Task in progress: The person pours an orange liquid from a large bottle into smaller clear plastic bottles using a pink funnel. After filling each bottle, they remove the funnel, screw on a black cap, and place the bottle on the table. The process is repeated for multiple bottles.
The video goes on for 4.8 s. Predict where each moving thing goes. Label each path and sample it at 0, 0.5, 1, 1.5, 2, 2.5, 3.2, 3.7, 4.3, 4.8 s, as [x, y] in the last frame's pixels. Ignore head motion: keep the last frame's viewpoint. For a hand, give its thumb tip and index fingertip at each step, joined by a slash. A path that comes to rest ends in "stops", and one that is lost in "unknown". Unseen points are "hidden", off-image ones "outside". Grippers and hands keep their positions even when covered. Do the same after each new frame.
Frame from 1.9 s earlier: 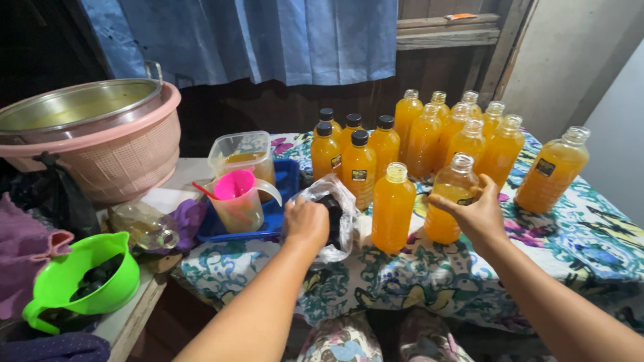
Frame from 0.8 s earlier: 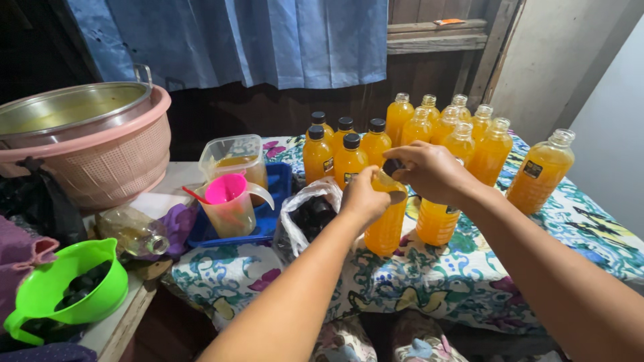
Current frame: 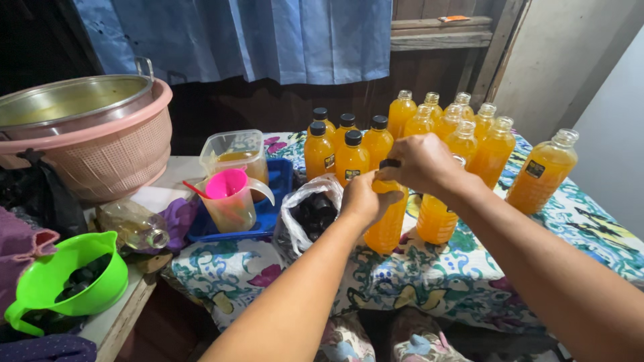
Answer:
clear plastic juice bottle: [385, 215] [386, 214] [384, 212] [383, 213] [385, 212] [385, 216] [384, 202] [380, 182] [383, 175] [383, 169]
black bottle cap: [389, 165] [388, 164] [388, 162] [384, 165] [389, 164] [389, 166] [389, 162] [386, 145] [389, 138] [387, 135]
left hand: [403, 196]/[391, 176] [401, 195]/[391, 177] [400, 195]/[387, 176] [398, 195]/[388, 179] [401, 193]/[386, 179] [402, 194]/[382, 173] [378, 259]/[367, 238] [374, 262]/[365, 243] [385, 239]/[364, 212] [375, 212]/[351, 190]
right hand: [383, 175]/[394, 161] [389, 176]/[377, 159] [385, 172]/[384, 157] [386, 173]/[374, 162] [373, 171]/[395, 165] [380, 173]/[389, 156] [382, 226]/[400, 208] [380, 205]/[396, 194] [380, 197]/[396, 188] [376, 191]/[395, 183]

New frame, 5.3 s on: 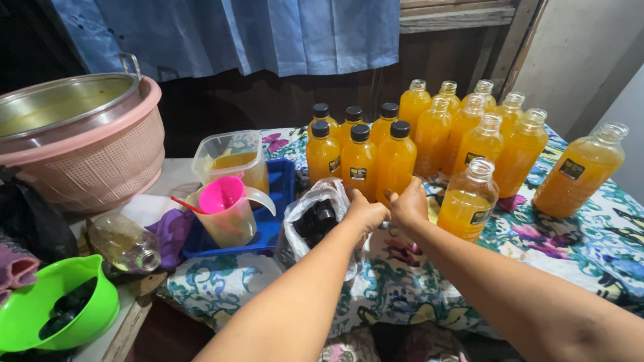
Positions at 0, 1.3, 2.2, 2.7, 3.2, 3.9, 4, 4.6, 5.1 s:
partly filled clear juice bottle: [468, 203] [463, 208] [543, 219] [552, 221] [560, 215] stops
clear plastic juice bottle: [479, 149] [479, 149] [479, 149] [479, 149] [484, 158] [479, 154] [481, 155] [454, 204] [440, 242]
left hand: [388, 214]/[356, 190] [442, 254]/[439, 227] [445, 272]/[434, 238] [433, 270]/[429, 242] [428, 278]/[421, 251] [428, 274]/[419, 245] [430, 276]/[418, 244] [459, 251]/[446, 236] [450, 243]/[404, 188]
right hand: [389, 191]/[409, 181] [449, 241]/[501, 224] [517, 244]/[569, 225] [507, 266]/[534, 268] [457, 179]/[501, 174] [457, 181]/[494, 172] [457, 181]/[495, 174] [427, 223]/[448, 205] [421, 254]/[433, 230]

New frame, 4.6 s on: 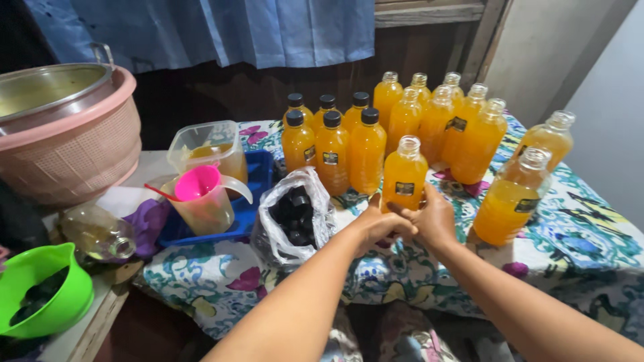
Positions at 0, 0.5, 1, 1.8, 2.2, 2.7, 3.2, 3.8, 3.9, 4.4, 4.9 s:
partly filled clear juice bottle: [511, 200] [511, 200] [511, 200] [504, 199] [479, 200] [451, 168] stops
clear plastic juice bottle: [404, 179] [389, 210] [383, 215] [376, 214] [380, 215] stops
left hand: [419, 229]/[411, 217] [412, 221]/[372, 174] [401, 224]/[374, 190] [401, 224]/[364, 190] [401, 220]/[366, 188] stops
right hand: [394, 206]/[413, 189] [387, 233]/[398, 211] [405, 212]/[403, 209] [484, 199]/[558, 196] [455, 208]/[501, 195] [438, 201]/[465, 136] [449, 209]/[453, 142] [452, 209]/[450, 140] stops

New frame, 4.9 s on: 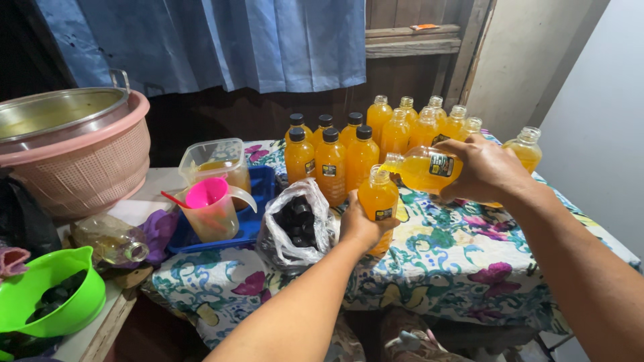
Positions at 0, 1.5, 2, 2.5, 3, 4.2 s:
partly filled clear juice bottle: [435, 171] [439, 181] [439, 198] [429, 203] stops
black bottle cap: hidden hidden hidden hidden [300, 202] [385, 164]
left hand: [398, 223]/[366, 195] [398, 224]/[366, 196] [398, 224]/[363, 195] [337, 200]/[336, 191] [311, 225]/[307, 216] [390, 192]/[380, 172]
right hand: [442, 205]/[435, 147] [437, 210]/[441, 154] [424, 210]/[446, 182] [439, 226]/[460, 211] [327, 244]/[326, 231] [385, 176]/[382, 155]

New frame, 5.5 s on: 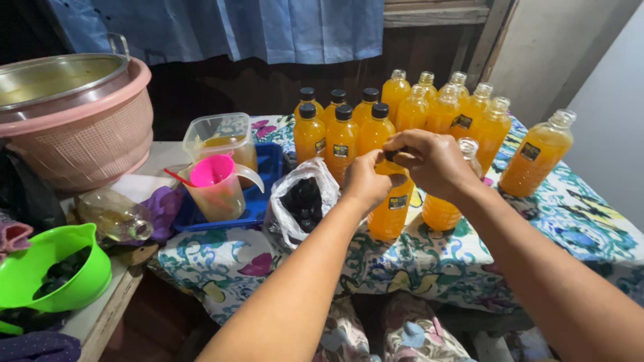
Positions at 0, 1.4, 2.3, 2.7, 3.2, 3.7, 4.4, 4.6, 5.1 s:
clear plastic juice bottle: [390, 200] [390, 195] [349, 173] [349, 169] stops
clear plastic juice bottle: [412, 113] [412, 113] [412, 113] [412, 113] [412, 113] [412, 113] [408, 109] [408, 112] [413, 135]
black bottle cap: [393, 154] [399, 153] [350, 134] stops
left hand: [405, 177]/[394, 156] [399, 196]/[374, 150] [351, 221]/[318, 195] [350, 201]/[337, 188] [409, 195]/[403, 173] [426, 132]/[419, 116] [409, 118]/[400, 106] stops
right hand: [398, 158]/[390, 147] [393, 171]/[414, 149] [344, 193]/[365, 175] [349, 194]/[372, 176] [474, 165]/[469, 152] [499, 115]/[490, 104] [410, 103]/[416, 79] [404, 102]/[409, 81] [407, 119]/[411, 105]

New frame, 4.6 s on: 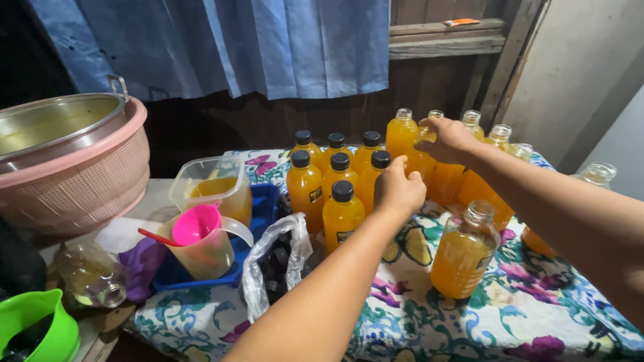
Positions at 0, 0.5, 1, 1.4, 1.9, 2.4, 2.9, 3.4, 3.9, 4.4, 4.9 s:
partly filled clear juice bottle: [465, 251] [465, 251] [465, 251] [465, 251] [471, 251] [498, 235] [492, 224] [492, 218] stops
clear plastic juice bottle: [421, 161] [425, 193] [415, 251] [410, 257] stops
left hand: [414, 172]/[404, 157] [416, 178]/[404, 160] [429, 228]/[403, 200] [434, 242]/[400, 207] [435, 245]/[399, 206] [436, 245]/[399, 207] [428, 242]/[400, 206] [427, 244]/[398, 208] [424, 244]/[399, 209] [428, 246]/[399, 209] [433, 246]/[399, 208]
right hand: [416, 148]/[422, 124] [418, 172]/[424, 155] [412, 228]/[408, 205] [440, 201]/[466, 151] [448, 261]/[482, 227] [472, 266]/[493, 200] [469, 265]/[484, 195] [476, 263]/[477, 179] stops

